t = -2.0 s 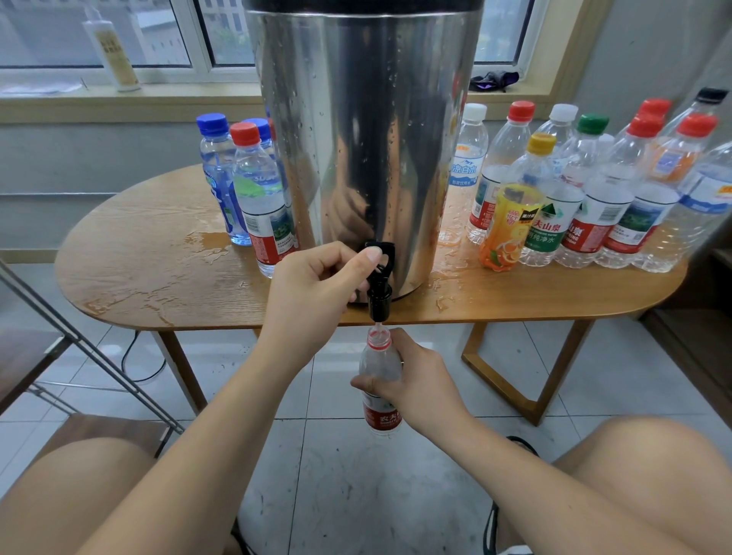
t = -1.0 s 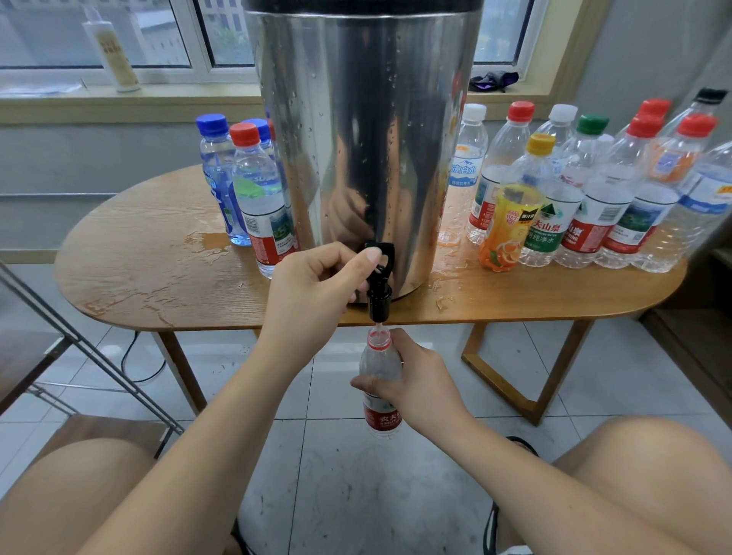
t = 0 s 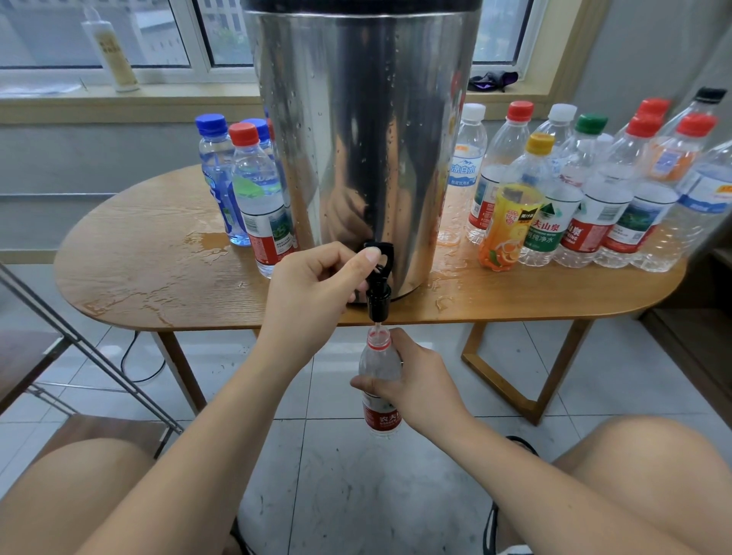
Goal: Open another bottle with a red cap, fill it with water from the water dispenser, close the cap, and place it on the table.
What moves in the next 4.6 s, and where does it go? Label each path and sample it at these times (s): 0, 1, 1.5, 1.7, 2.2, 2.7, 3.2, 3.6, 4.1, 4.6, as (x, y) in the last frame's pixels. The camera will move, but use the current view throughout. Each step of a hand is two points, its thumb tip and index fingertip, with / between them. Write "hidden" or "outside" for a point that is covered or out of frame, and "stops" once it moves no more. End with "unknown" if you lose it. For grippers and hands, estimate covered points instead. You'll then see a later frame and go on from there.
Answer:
clear water bottle with red label: (381, 383) (381, 383) (381, 383) (381, 383) (381, 383) (381, 384) (375, 395) (373, 401) (371, 412) (372, 412)
red bottle cap: hidden hidden hidden hidden hidden hidden (303, 306) (326, 325) (358, 356) (360, 357)
left hand: (369, 247)/(365, 283) (369, 248)/(365, 283) (369, 249)/(366, 283) (370, 249)/(366, 282) (370, 250)/(367, 283) (358, 269)/(362, 274) (310, 307)/(308, 287) (330, 330)/(332, 318) (368, 366)/(355, 354) (372, 373)/(369, 347)
right hand: (349, 376)/(376, 333) (349, 376)/(374, 333) (350, 376)/(374, 333) (351, 377)/(374, 335) (349, 377)/(374, 334) (351, 377)/(375, 339) (343, 394)/(376, 368) (342, 397)/(368, 367) (334, 410)/(358, 369) (334, 408)/(359, 363)

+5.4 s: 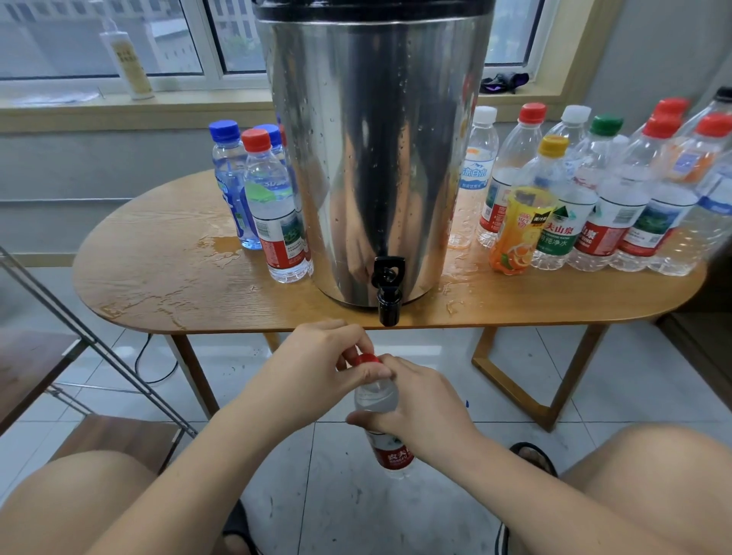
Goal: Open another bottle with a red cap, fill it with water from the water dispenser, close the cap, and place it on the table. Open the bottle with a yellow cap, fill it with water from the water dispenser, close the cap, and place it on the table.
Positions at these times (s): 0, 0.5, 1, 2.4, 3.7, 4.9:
clear water bottle with red label: (383, 418) (386, 421) (400, 398) (216, 215) (222, 206) (222, 206)
red bottle cap: (366, 362) (371, 362) (404, 339) (188, 141) (193, 133) (193, 133)
juice bottle with orange label: (525, 214) (525, 214) (525, 214) (525, 214) (525, 214) (428, 377)
yellow bottle cap: (554, 145) (554, 145) (554, 145) (554, 145) (554, 145) (440, 296)
left hand: (388, 370)/(374, 358) (372, 369)/(387, 354) (371, 415)/(366, 367) (240, 224)/(211, 202) (332, 337)/(331, 321) (341, 345)/(339, 327)
right hand: (346, 414)/(374, 382) (346, 412)/(371, 372) (370, 387)/(391, 356) (384, 375)/(391, 348) (525, 172)/(571, 134) (404, 350)/(429, 326)

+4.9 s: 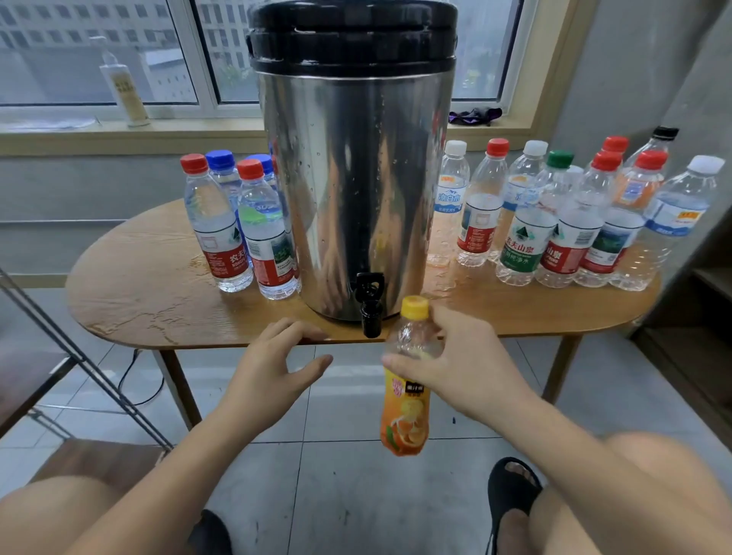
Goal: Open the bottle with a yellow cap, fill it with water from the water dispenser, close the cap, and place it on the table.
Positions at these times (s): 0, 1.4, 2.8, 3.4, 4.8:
juice bottle with orange label: (408, 383) (390, 428) (388, 418) (386, 411) (381, 394)
yellow bottle cap: (415, 307) (343, 370) (350, 366) (298, 327) hidden
left hand: (328, 357)/(326, 340) (366, 372)/(357, 379) (367, 379)/(359, 354) (308, 338)/(308, 320) (370, 261)/(361, 300)
right hand: (385, 358)/(409, 337) (349, 426)/(360, 373) (348, 418)/(363, 367) (354, 405)/(373, 359) (359, 386)/(382, 347)

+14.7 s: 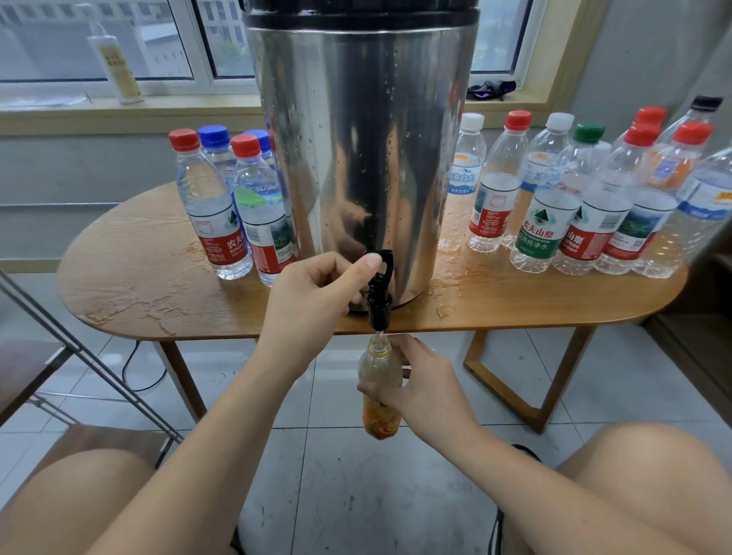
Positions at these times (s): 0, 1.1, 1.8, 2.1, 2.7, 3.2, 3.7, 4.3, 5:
juice bottle with orange label: (381, 388) (379, 390) (379, 389) (380, 389) (380, 387) (381, 387) (381, 386) (376, 394) (370, 404)
yellow bottle cap: hidden hidden hidden hidden hidden hidden hidden (293, 317) (353, 350)
left hand: (369, 253)/(363, 292) (369, 254)/(363, 291) (370, 253)/(364, 290) (371, 254)/(365, 290) (371, 256)/(365, 291) (371, 254)/(365, 291) (370, 269)/(361, 290) (297, 316)/(289, 297) (355, 360)/(358, 340)
right hand: (359, 381)/(382, 338) (358, 381)/(381, 337) (359, 380)/(381, 337) (360, 380)/(381, 337) (360, 380)/(381, 337) (359, 379)/(382, 336) (361, 379)/(380, 336) (358, 391)/(373, 350) (350, 403)/(362, 360)

